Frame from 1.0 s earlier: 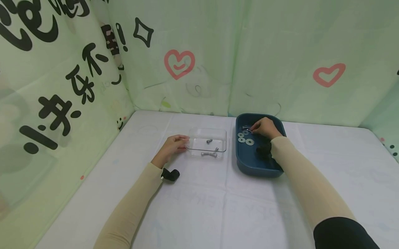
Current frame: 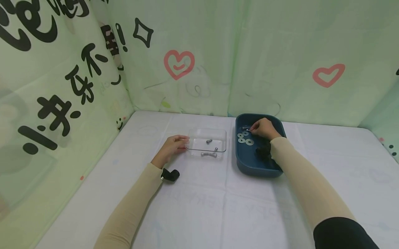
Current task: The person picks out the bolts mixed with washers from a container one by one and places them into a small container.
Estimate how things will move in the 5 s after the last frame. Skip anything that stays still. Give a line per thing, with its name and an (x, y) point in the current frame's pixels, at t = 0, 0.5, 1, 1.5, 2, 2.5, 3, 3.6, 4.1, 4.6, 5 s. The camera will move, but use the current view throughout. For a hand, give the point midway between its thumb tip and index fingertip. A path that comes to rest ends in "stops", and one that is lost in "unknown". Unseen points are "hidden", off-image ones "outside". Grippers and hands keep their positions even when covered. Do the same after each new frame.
slim silver bolt: (249, 129) (248, 127) (249, 125) (249, 123) (251, 120) (247, 116) (239, 115) (225, 117) (213, 123) (208, 127) (206, 129)
right hand: (256, 131) (255, 129) (255, 128) (256, 125) (256, 122) (253, 118) (246, 117) (231, 119) (220, 125) (215, 129) (213, 130)

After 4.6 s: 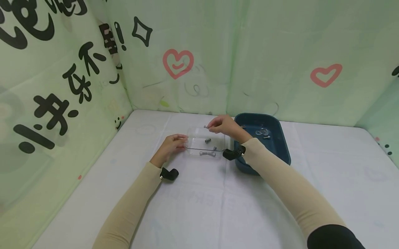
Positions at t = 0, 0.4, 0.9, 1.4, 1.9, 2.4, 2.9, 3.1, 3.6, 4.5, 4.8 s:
slim silver bolt: (206, 127) (205, 129) (203, 129) (202, 146) stops
right hand: (214, 129) (212, 130) (210, 131) (210, 130) (214, 128) (229, 122) (239, 119) (242, 118) (250, 118) (249, 122) (249, 124)

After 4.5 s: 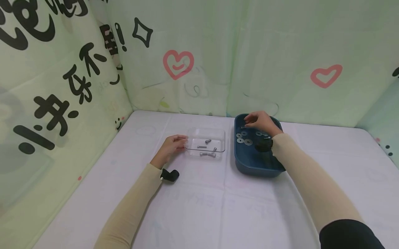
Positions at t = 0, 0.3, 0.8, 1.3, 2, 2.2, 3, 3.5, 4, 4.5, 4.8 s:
silver hex bolt: (244, 127) (244, 127) (244, 127) (244, 128) (243, 129) (243, 129) (244, 129) (244, 128) (245, 124) (246, 122) (245, 119)

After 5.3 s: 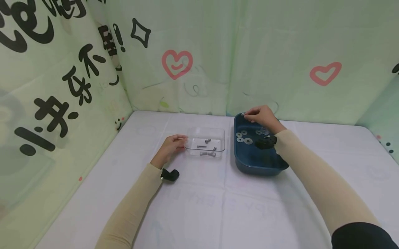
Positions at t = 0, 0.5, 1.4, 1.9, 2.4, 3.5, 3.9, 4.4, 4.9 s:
silver hex bolt: (245, 114) (244, 115) (225, 118) (214, 121) (213, 125) (214, 131) (217, 144) stops
right hand: (249, 116) (249, 116) (231, 120) (221, 123) (219, 127) (219, 130) (219, 128) (220, 127) (223, 125)

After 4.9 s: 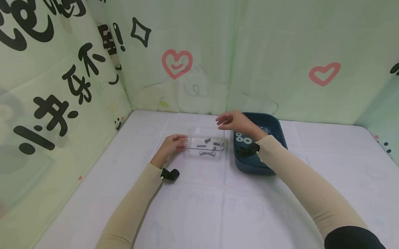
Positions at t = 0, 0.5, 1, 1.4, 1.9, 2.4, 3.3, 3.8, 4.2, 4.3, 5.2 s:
left hand: (192, 138) (193, 138) (192, 138) (193, 138) (192, 138) (192, 138) (192, 138) (187, 125) (219, 118) (225, 118) (271, 113)
right hand: (223, 125) (230, 122) (240, 122) (251, 124) (270, 126) (286, 133) (288, 138) (287, 141) stops

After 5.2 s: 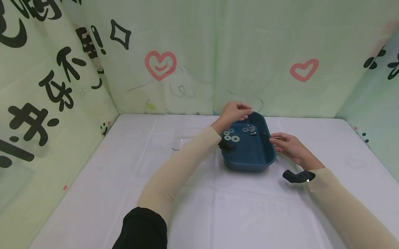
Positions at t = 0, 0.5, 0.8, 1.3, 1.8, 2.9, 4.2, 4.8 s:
short silver hex bolt: (253, 133) (253, 133) (253, 133) (253, 133) (254, 134) (255, 137) (260, 129) (260, 121)
left hand: (256, 110) (261, 116) (262, 122) (260, 130) (257, 132) (260, 136) (264, 130) (264, 123)

